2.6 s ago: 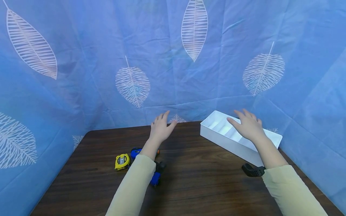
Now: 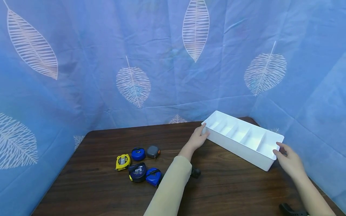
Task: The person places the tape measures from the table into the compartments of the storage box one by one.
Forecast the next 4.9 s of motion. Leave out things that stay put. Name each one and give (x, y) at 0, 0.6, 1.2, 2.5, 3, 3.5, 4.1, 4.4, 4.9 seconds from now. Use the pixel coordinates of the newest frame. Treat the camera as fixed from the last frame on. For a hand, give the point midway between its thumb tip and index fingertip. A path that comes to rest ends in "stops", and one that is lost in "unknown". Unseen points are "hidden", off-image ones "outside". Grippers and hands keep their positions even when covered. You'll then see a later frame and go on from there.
white divided storage box: (241, 140) (241, 140) (240, 140) (239, 142) (238, 143) (236, 144) (234, 146) (234, 147) (233, 149)
left hand: (211, 127) (216, 131) (216, 132) (215, 134) (212, 133) (208, 132) (204, 133) stops
right hand: (281, 146) (281, 147) (281, 147) (279, 148) (279, 148) (279, 148) (277, 148) (276, 149) (275, 150)

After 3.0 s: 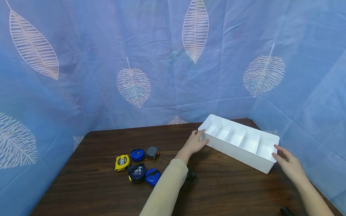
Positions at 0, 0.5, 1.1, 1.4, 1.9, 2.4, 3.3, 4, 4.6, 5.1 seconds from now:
white divided storage box: (237, 143) (236, 144) (234, 145) (234, 146) (232, 148) (232, 149) (229, 151) (228, 153) (222, 154) (217, 154)
left hand: (211, 134) (207, 133) (204, 134) (203, 135) (203, 136) (201, 138) (198, 144) (196, 148) (191, 152) (187, 155)
right hand: (278, 149) (278, 149) (276, 149) (275, 150) (274, 151) (273, 151) (269, 149) (267, 149) (262, 148) (255, 147)

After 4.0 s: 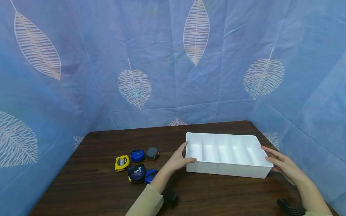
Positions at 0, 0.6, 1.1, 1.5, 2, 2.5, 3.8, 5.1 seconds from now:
white divided storage box: (227, 155) (222, 155) (216, 156) (213, 156) (209, 157) stops
left hand: (196, 149) (191, 153) (186, 156) (183, 157) (180, 158) (180, 158) (177, 160) (168, 158)
right hand: (267, 151) (261, 150) (255, 149) (251, 148) (248, 149) (248, 149) (251, 153) (250, 153)

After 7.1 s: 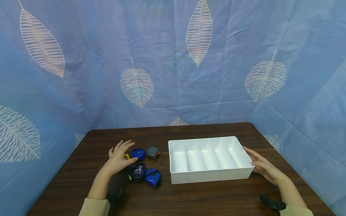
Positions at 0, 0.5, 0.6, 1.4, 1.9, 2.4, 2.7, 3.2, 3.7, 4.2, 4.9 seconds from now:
left hand: (140, 151) (134, 152) (134, 152) (130, 159) (130, 160) (129, 161) (129, 160) (129, 160) (129, 157) (129, 153) (133, 150)

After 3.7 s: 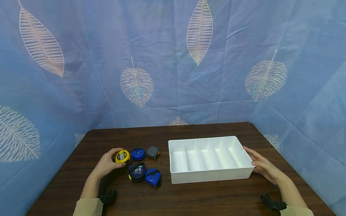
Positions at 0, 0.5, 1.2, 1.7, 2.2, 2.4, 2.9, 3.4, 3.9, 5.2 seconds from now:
yellow tape measure: (123, 157) (123, 153) (127, 150) (129, 150) (132, 150) (133, 149) (136, 150) (142, 147) (146, 147) (158, 145)
left hand: (129, 157) (129, 153) (133, 150) (136, 148) (139, 148) (140, 148) (143, 148) (149, 147) (152, 146) (165, 144)

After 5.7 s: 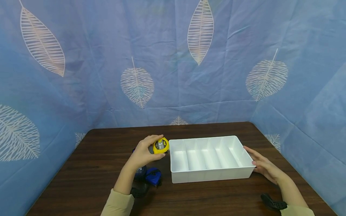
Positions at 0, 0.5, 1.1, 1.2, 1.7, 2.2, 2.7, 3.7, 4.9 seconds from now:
yellow tape measure: (161, 146) (166, 150) (171, 155) (173, 156) (175, 158) (177, 160) (177, 162) (178, 165) (176, 165)
left hand: (168, 145) (173, 149) (179, 155) (180, 155) (182, 158) (184, 160) (185, 161) (188, 167) (187, 167)

